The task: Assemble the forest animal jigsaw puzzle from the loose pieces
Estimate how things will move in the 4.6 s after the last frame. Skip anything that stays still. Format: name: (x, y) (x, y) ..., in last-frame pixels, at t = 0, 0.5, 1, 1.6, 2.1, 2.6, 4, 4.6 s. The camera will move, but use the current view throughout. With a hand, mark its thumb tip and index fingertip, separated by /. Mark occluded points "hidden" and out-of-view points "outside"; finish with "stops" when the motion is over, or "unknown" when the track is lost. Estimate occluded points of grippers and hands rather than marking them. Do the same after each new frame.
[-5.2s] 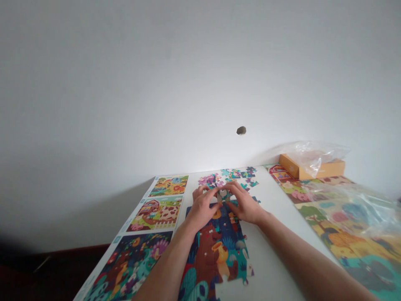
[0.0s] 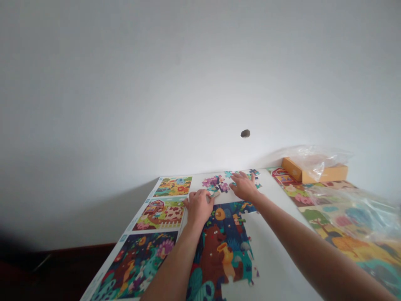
teal rabbit-head puzzle piece: (229, 175) (229, 175) (231, 175) (245, 199) (238, 214) (240, 217) (264, 265) (265, 266)
left hand: (212, 198)/(210, 196) (212, 198)/(210, 197) (212, 198)/(210, 196) (211, 198)/(210, 194) (233, 210)/(236, 206) (232, 213)/(235, 209) (234, 215)/(236, 212) (234, 215)/(236, 212)
right hand: (231, 185)/(230, 180) (224, 179)/(229, 176) (227, 181)/(231, 174) (246, 198)/(243, 192) (237, 205)/(236, 197) (240, 214)/(237, 211) (256, 257)/(250, 256) (257, 263)/(252, 254)

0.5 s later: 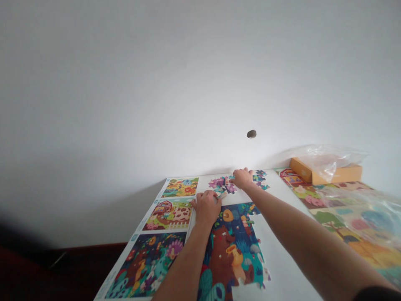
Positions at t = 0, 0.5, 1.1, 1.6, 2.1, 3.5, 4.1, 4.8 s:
teal rabbit-head puzzle piece: (235, 176) (237, 175) (253, 200) (246, 215) (248, 218) (275, 269) stops
left hand: (218, 199)/(217, 197) (218, 199)/(217, 197) (218, 199)/(216, 195) (240, 211)/(244, 207) (240, 214)/(242, 210) (242, 216)/(243, 213) stops
right hand: (230, 179)/(235, 177) (233, 182)/(237, 174) (254, 199)/(250, 192) (245, 206)/(244, 198) (248, 215)/(244, 212) (266, 260)/(260, 258) (267, 266)/(261, 256) (267, 266)/(260, 261)

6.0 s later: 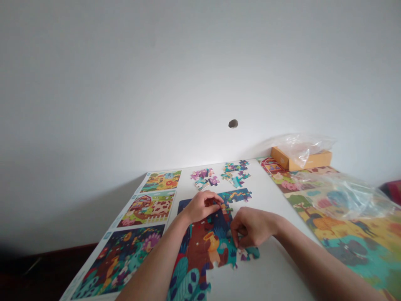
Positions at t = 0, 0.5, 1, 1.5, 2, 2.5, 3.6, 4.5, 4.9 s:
teal and white puzzle piece: hidden hidden hidden hidden hidden (197, 189) (229, 199) (234, 201) (230, 201)
left hand: (220, 207)/(224, 203) (220, 207)/(223, 204) (219, 207)/(223, 203) (219, 207)/(224, 203) (220, 207)/(224, 203) (201, 189)/(197, 180) (219, 201)/(222, 189) (218, 204)/(221, 204) (218, 202)/(223, 200)
right hand: (243, 249)/(238, 247) (247, 241)/(247, 233) (248, 251)/(249, 231) (247, 249)/(247, 232) (242, 247)/(244, 234) (233, 229)/(242, 222) (232, 196)/(231, 192) (238, 193)/(234, 193) (233, 198)/(230, 196)

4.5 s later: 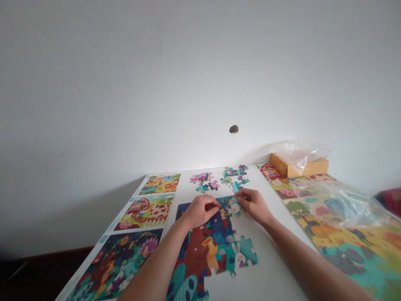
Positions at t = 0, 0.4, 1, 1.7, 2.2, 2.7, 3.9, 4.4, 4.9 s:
teal and white puzzle piece: (234, 206) (229, 206) (228, 205) (229, 209) (232, 207) (230, 209) (233, 222) (244, 255) (249, 270)
left hand: (218, 208)/(221, 209) (218, 207)/(223, 205) (219, 208)/(223, 203) (219, 207)/(222, 206) (218, 206)/(219, 202) (213, 204)/(216, 205) (229, 214)/(231, 217) (229, 218)/(231, 223) (229, 219)/(233, 224)
right hand: (238, 198)/(234, 198) (233, 203)/(230, 201) (234, 203)/(231, 200) (236, 207)/(230, 204) (239, 203)/(232, 201) (235, 203)/(231, 198) (236, 216)/(240, 219) (246, 247)/(248, 245) (250, 262)/(258, 256)

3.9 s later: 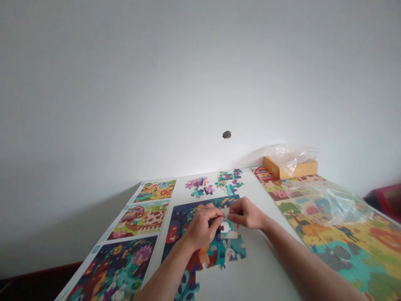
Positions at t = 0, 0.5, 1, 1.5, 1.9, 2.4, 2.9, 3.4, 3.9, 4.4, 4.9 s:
teal and white puzzle piece: (227, 226) (237, 258) (242, 273) (242, 272) (225, 221) (209, 204) (210, 206) hidden hidden hidden hidden
purple, teal and white puzzle piece: (238, 184) (238, 184) (238, 184) (238, 184) (238, 184) (238, 184) (243, 191) (246, 191) (246, 193) (223, 206) (225, 209)
left hand: (222, 217)/(224, 221) (222, 221)/(225, 227) (222, 223)/(227, 227) (224, 223)/(227, 228) (222, 217)/(224, 220) (204, 201)/(207, 198) (211, 211)/(214, 207) (212, 211)/(214, 206) (216, 214)/(221, 206) (221, 212)/(219, 193) (223, 220)/(222, 203)
right hand: (229, 219)/(234, 222) (239, 250)/(242, 248) (243, 265)/(250, 258) (241, 259)/(246, 253) (227, 217)/(232, 218) (237, 193)/(236, 184) (244, 193)/(244, 189) (251, 194)/(251, 182) (250, 197)/(247, 183) (225, 201)/(228, 202) (227, 201)/(231, 204)

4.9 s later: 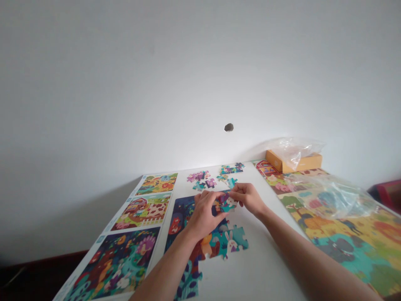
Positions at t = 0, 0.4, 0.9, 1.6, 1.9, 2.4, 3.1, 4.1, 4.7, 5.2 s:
purple, teal and white puzzle piece: (227, 201) (226, 205) (233, 215) (241, 244) (248, 252) (239, 239) (241, 221) (235, 210) stops
left hand: (225, 213)/(224, 196) (228, 217)/(225, 201) (233, 226)/(229, 211) (223, 207)/(222, 217) (224, 209)/(222, 219) (224, 211)/(224, 221) (225, 212)/(224, 220) (232, 218)/(227, 216) (233, 223)/(228, 214) (232, 227)/(227, 219)
right hand: (229, 194)/(233, 197) (227, 197)/(229, 197) (230, 209)/(231, 209) (239, 234)/(238, 232) (243, 241)/(243, 238) (239, 230)/(239, 227) (238, 211)/(239, 211) (232, 204)/(235, 205) (232, 200)/(234, 202) (233, 204)/(237, 206)

